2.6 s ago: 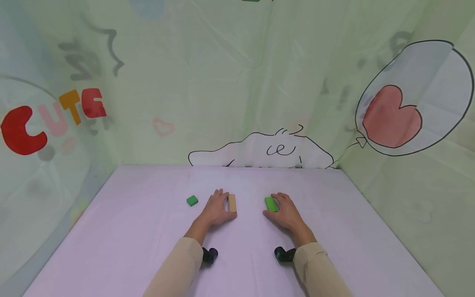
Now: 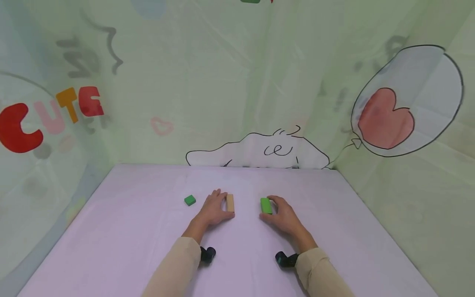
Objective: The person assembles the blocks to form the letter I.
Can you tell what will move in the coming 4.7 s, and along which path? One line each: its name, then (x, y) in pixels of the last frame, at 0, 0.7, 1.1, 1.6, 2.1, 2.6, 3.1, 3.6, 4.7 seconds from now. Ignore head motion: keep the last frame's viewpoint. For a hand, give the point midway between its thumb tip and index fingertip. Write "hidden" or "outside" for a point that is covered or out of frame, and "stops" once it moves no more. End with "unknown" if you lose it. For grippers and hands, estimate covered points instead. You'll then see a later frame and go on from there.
light green rectangular block: (266, 205) (265, 208) (263, 210) (261, 213) (258, 216) (257, 219) (254, 221) (251, 224) (246, 231)
right hand: (276, 205) (274, 208) (273, 209) (270, 213) (268, 216) (265, 219) (262, 221) (259, 224) (254, 231)

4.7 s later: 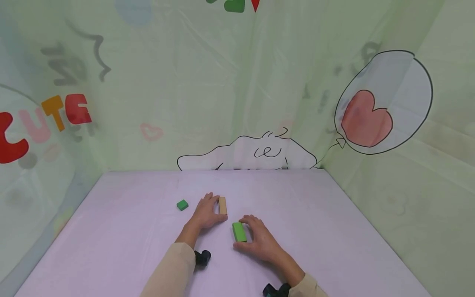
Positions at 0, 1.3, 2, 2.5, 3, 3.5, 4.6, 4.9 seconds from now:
light green rectangular block: (239, 232) (236, 238) (235, 243) stops
right hand: (247, 232) (243, 238) stops

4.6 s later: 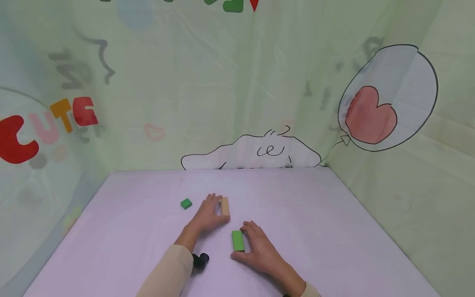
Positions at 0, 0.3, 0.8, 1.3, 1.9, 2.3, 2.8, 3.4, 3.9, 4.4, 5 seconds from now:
natural wood rectangular block: hidden (226, 207) (229, 209) (231, 210) (234, 213) (235, 215) stops

